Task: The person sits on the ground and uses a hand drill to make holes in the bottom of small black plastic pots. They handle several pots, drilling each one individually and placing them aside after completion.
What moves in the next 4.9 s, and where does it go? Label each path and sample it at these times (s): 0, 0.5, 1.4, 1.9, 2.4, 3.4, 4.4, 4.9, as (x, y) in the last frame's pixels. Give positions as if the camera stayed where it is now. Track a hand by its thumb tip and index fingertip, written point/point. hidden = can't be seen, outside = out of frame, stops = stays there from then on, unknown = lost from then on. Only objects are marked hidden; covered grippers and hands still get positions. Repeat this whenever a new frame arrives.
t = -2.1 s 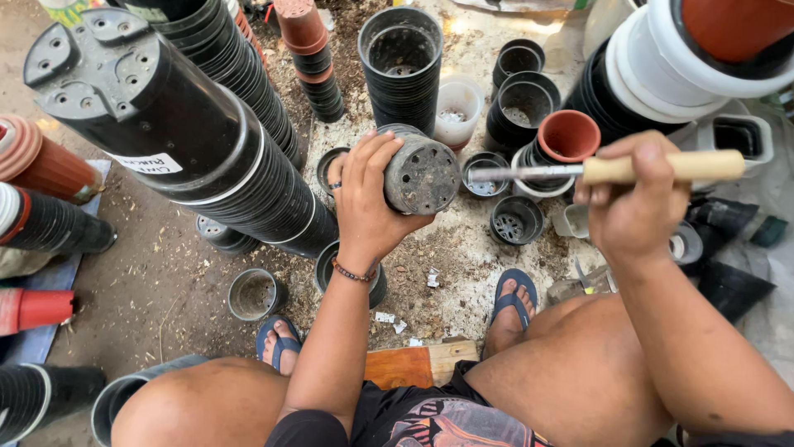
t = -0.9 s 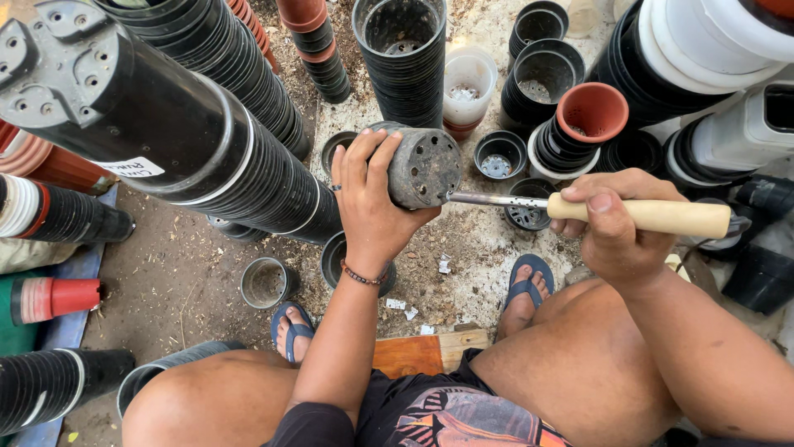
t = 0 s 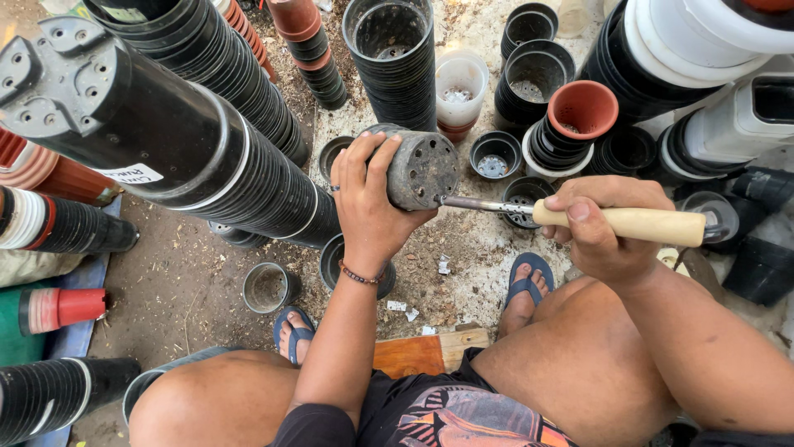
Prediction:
left hand: (433, 203)/(396, 140) (432, 204)/(391, 139) (433, 204)/(396, 139) (436, 206)/(399, 140) (436, 207)/(402, 141) (436, 211)/(403, 144) (439, 213)/(409, 145) (440, 213)/(412, 146)
right hand: (581, 201)/(559, 206) (607, 204)/(579, 206) (600, 195)/(575, 203) (591, 202)/(571, 206) (576, 214)/(560, 211) (605, 202)/(582, 205) (620, 171)/(594, 190) (620, 173)/(594, 190)

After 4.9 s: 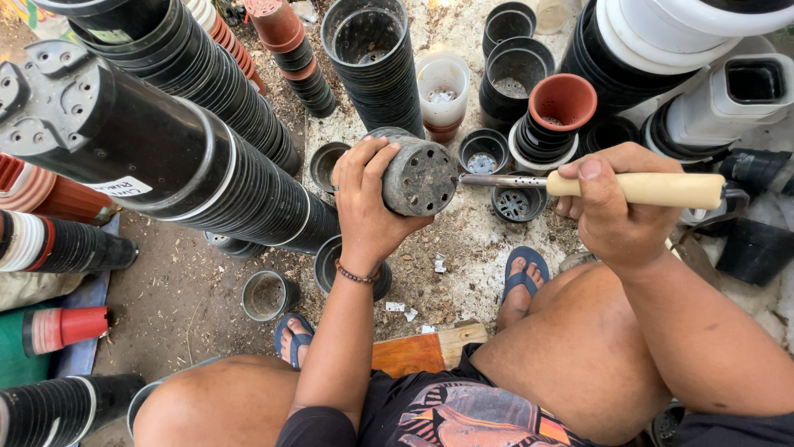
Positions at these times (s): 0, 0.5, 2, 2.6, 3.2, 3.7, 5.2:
left hand: (429, 212)/(395, 148) (432, 212)/(400, 149) (432, 216)/(401, 151) (431, 218)/(401, 151) (433, 218)/(406, 151) stops
right hand: (595, 162)/(573, 179) (589, 165)/(570, 181) (570, 190)/(558, 197) (593, 191)/(573, 195) (632, 181)/(613, 186) (613, 168)/(601, 177) (595, 183)/(576, 191)

